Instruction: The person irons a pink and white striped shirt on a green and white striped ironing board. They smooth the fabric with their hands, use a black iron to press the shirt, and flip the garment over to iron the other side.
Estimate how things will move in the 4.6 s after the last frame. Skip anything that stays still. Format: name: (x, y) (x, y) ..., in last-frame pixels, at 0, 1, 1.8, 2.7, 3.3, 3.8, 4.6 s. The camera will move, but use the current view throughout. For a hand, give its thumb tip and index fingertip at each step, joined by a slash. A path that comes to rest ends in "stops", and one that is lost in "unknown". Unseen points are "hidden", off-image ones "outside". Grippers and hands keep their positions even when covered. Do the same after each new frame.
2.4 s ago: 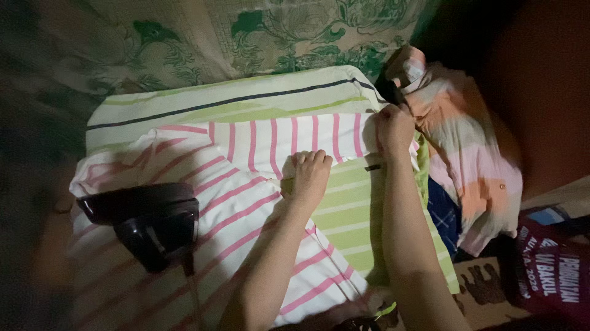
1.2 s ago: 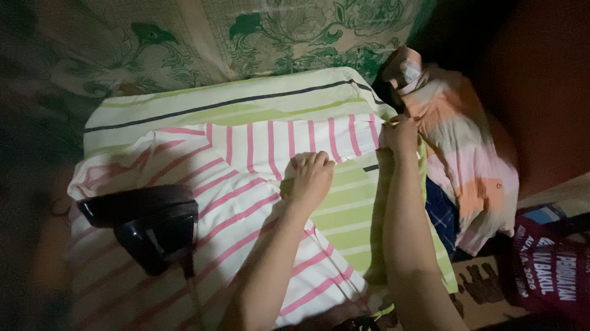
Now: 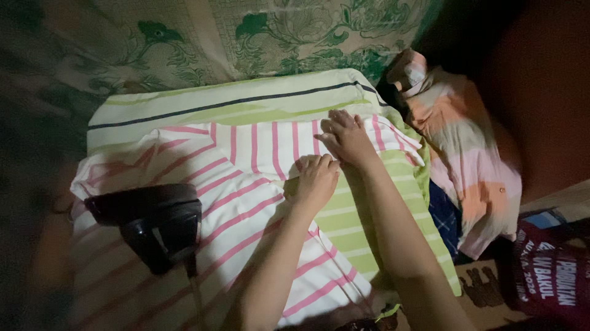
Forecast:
left hand: (338, 174)/(335, 164) (314, 164)/(314, 162) (318, 164)/(314, 152) (325, 169)/(313, 147) stops
right hand: (323, 135)/(326, 123) (347, 144)/(347, 129) (372, 126)/(374, 119) (400, 125)/(402, 123) (387, 116)/(389, 112) (372, 122)/(375, 110) (330, 122)/(329, 115)

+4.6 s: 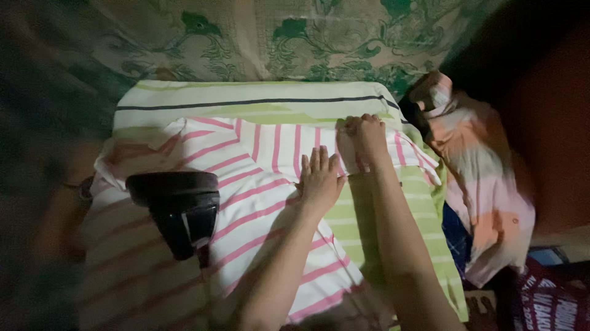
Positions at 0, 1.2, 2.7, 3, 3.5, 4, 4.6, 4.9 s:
black clothes iron: (180, 209) (180, 209) (180, 209) (180, 209) (180, 209) (180, 209) (200, 192) (291, 172)
left hand: (344, 177)/(334, 154) (344, 175)/(334, 152) (364, 193)/(357, 180) (366, 192)/(359, 176) (372, 216)/(360, 201) (312, 319)/(302, 312) outside (237, 250)/(241, 250)
right hand: (352, 129)/(352, 122) (364, 124)/(371, 122) (371, 120)/(374, 119) (362, 136)/(369, 119) (372, 130)/(375, 119) (208, 243)/(212, 210) (220, 194)/(235, 197) (304, 158)/(325, 161)

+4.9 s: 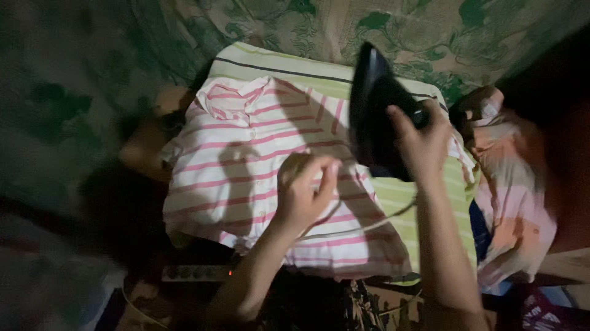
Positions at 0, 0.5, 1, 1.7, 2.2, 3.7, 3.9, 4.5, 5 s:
black clothes iron: (385, 118) (436, 163) (433, 165) (439, 153) (437, 147) (435, 145) (439, 146) (415, 133) (415, 128)
left hand: (334, 165)/(336, 166) (358, 161)/(355, 154) (357, 161)/(355, 153) (377, 152)/(375, 150) (376, 157)/(371, 153) stops
right hand: (394, 112)/(408, 121) (423, 149)/(446, 138) (412, 159)/(431, 146) (419, 142)/(439, 135) (416, 140)/(436, 132) (413, 135)/(434, 129) (418, 129)/(437, 124) (399, 133)/(414, 121) (394, 125)/(410, 112)

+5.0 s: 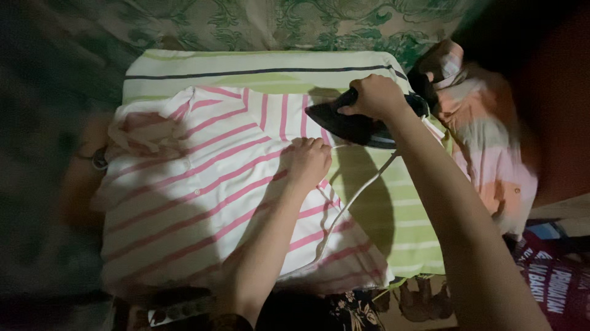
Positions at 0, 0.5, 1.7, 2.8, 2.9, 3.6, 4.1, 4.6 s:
black clothes iron: (361, 120) (350, 119) (350, 114) (349, 119) (349, 119) (356, 106) (351, 136) (351, 119)
left hand: (328, 155)/(325, 154) (329, 157)/(323, 156) (328, 159)/(323, 155) (326, 161)/(321, 160) (326, 160)/(321, 159) (328, 162)/(322, 159) (321, 152)/(314, 145) (317, 155)/(307, 133)
right hand: (342, 115)/(357, 95) (331, 114)/(347, 93) (329, 103)/(348, 85) (328, 106)/(348, 93) (328, 106)/(348, 93) (341, 84)/(367, 81) (334, 113)/(350, 106) (337, 93)/(349, 86)

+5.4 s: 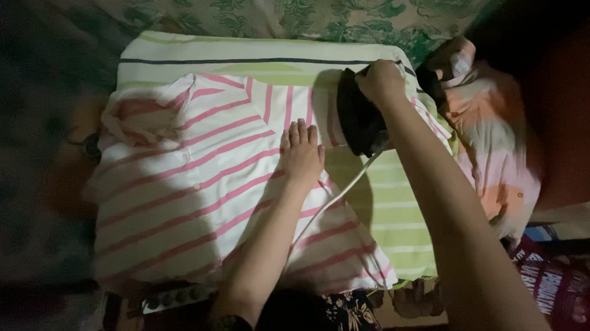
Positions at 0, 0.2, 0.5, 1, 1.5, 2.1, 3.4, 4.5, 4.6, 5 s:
black clothes iron: (365, 110) (368, 106) (368, 114) (382, 114) (390, 113) (431, 113) (383, 130) (407, 119) (410, 117) (420, 173)
right hand: (358, 77)/(375, 73) (362, 72)/(377, 75) (361, 83)/(373, 81) (372, 83)/(390, 81) (384, 80)/(400, 80) (421, 76)/(440, 51) (375, 96)/(395, 95) (405, 82)/(422, 83) (409, 80)/(420, 91) (403, 140)/(429, 133)

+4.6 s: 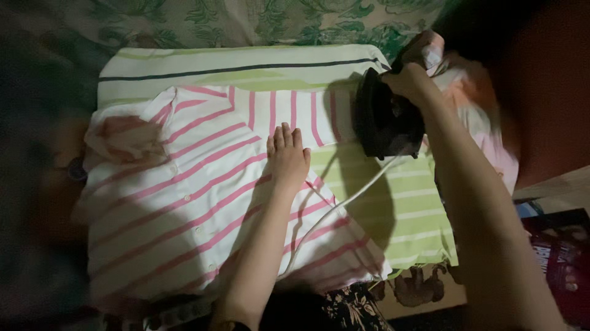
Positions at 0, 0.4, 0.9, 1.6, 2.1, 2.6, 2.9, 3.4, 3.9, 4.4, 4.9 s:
black clothes iron: (389, 114) (402, 167) (386, 177) (374, 172) (383, 165) (391, 126) (395, 128) (332, 136) (358, 125) (382, 139) (430, 155)
left hand: (307, 149)/(296, 129) (308, 149)/(296, 128) (307, 150)/(298, 128) (313, 158)/(315, 143) (312, 160)/(315, 143) (312, 159)/(316, 143) (307, 146)/(301, 130) (286, 145)/(272, 127) (285, 145)/(270, 127) (285, 144)/(270, 126) (324, 112)/(321, 98)
right hand: (384, 79)/(396, 88) (383, 137)/(407, 127) (371, 145)/(393, 137) (359, 142)/(379, 135) (366, 133)/(390, 126) (392, 88)/(406, 82) (390, 91)/(411, 77) (316, 108)/(335, 96) (349, 90)/(367, 88) (374, 107)/(394, 104) (437, 126)/(452, 135)

